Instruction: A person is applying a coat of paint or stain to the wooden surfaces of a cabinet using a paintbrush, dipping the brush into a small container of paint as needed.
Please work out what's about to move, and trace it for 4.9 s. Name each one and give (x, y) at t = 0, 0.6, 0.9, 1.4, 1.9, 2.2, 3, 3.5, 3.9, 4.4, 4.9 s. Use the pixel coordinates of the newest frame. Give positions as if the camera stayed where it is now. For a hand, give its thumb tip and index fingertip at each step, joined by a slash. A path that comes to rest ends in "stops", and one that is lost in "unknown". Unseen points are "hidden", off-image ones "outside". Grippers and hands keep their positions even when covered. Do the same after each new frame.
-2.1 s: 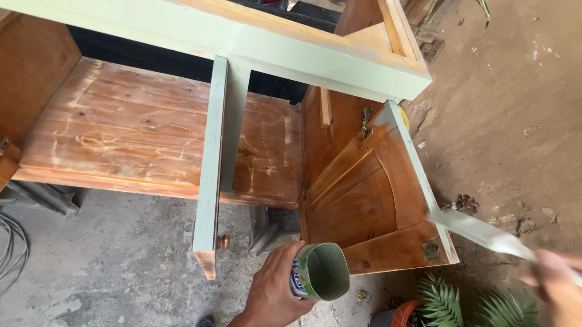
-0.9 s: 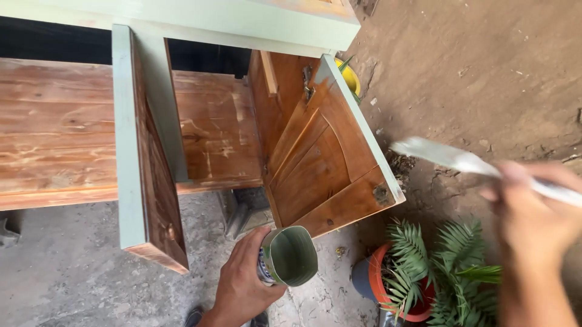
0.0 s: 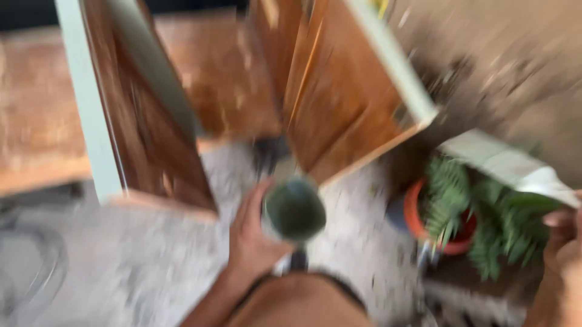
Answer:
white-handled paintbrush: (541, 182) (352, 208) (450, 201) (466, 164) (405, 205) (520, 185) (512, 152) (505, 124) (488, 152) (481, 150) (340, 209)
cut plastic container of green paint: (293, 211) (280, 239) (278, 243) (279, 246) (285, 239) (294, 243) (303, 232) (313, 230) (314, 230) (323, 232) (294, 271)
left hand: (299, 236)/(269, 185) (295, 260)/(257, 210) (290, 265)/(256, 212) (292, 270)/(259, 215) (298, 266)/(264, 211) (306, 267)/(275, 213) (313, 260)/(282, 205) (325, 259)/(292, 203) (328, 259)/(292, 202) (330, 260)/(299, 208) (314, 284)/(261, 243)
right hand: (556, 203)/(540, 207) (352, 208)/(350, 207) (485, 226)/(474, 219) (494, 191)/(488, 177) (412, 217)/(406, 217) (551, 222)/(522, 226) (549, 171)/(537, 165) (541, 130)/(538, 130) (512, 164)/(517, 167) (515, 180)/(500, 166) (338, 215)/(339, 210)

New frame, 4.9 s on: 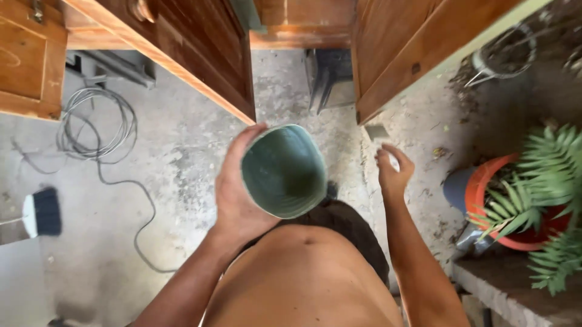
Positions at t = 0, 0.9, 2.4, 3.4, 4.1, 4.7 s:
white-handled paintbrush: (384, 145) (481, 143) (391, 150) (390, 164) (392, 140) (412, 138)
cut plastic container of green paint: (284, 172) (294, 184) (271, 225) (281, 223) (302, 216) (306, 217)
left hand: (303, 195)/(255, 129) (319, 207)/(273, 143) (285, 250)/(256, 180) (294, 252)/(270, 179) (320, 238)/(295, 169) (323, 235)/(291, 164)
right hand: (379, 151)/(382, 146) (502, 164)/(491, 155) (390, 159)/(387, 158) (392, 168)/(388, 169) (393, 141)/(389, 140) (419, 136)/(414, 136)

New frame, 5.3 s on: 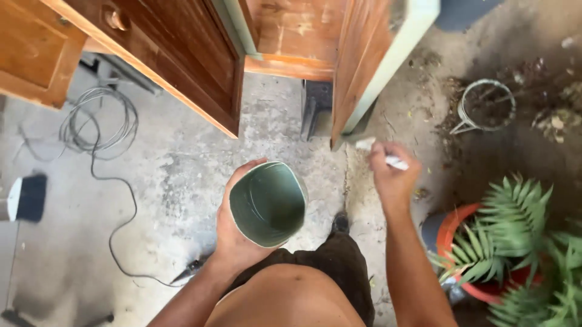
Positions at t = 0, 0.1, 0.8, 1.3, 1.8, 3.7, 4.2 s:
white-handled paintbrush: (371, 147) (400, 129) (462, 135) (480, 124) (540, 114) (450, 114) (541, 43)
cut plastic container of green paint: (267, 203) (282, 209) (311, 239) (307, 246) (348, 227) (355, 225) (352, 234)
left hand: (297, 228)/(253, 167) (315, 229)/(263, 172) (346, 255)/(285, 201) (336, 263)/(284, 211) (380, 243)/(314, 202) (397, 236)/(321, 214) (389, 246)/(312, 221)
right hand: (378, 146)/(374, 147) (404, 127)/(402, 129) (486, 161)/(486, 148) (515, 158)/(511, 135) outside (468, 110)/(471, 120) outside/(549, 55)

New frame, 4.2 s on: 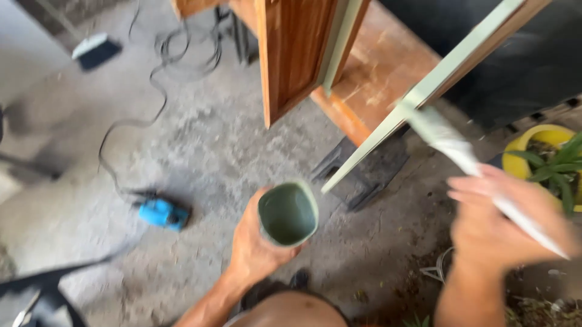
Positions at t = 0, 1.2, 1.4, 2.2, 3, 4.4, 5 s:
white-handled paintbrush: (466, 161) (389, 195) (368, 180) (198, 60) (183, 42) (238, 99) (228, 70)
cut plastic container of green paint: (287, 213) (199, 124) (193, 116) (216, 93) (202, 76) (162, 53) (164, 50)
left hand: (303, 240)/(271, 186) (189, 147)/(187, 100) (187, 139)/(179, 90) (208, 116)/(202, 70) (187, 89)/(208, 54) (151, 69)/(166, 32) (155, 65)/(169, 29)
right hand: (481, 173)/(468, 174) (435, 199)/(419, 217) unknown

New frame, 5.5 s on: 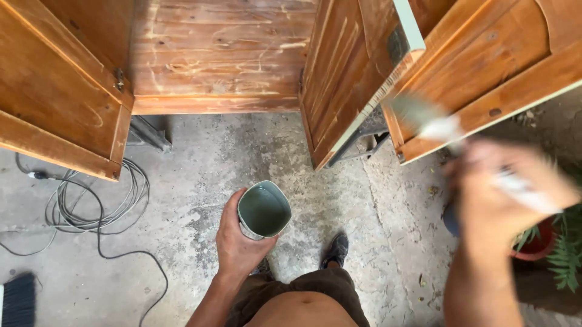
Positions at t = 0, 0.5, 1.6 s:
white-handled paintbrush: (455, 138) (447, 142) (482, 129)
left hand: (278, 233)/(242, 189) (282, 230)/(246, 186) (290, 227)/(251, 185)
right hand: (478, 137)/(461, 151) (473, 135)/(464, 145) (493, 146)/(497, 138)

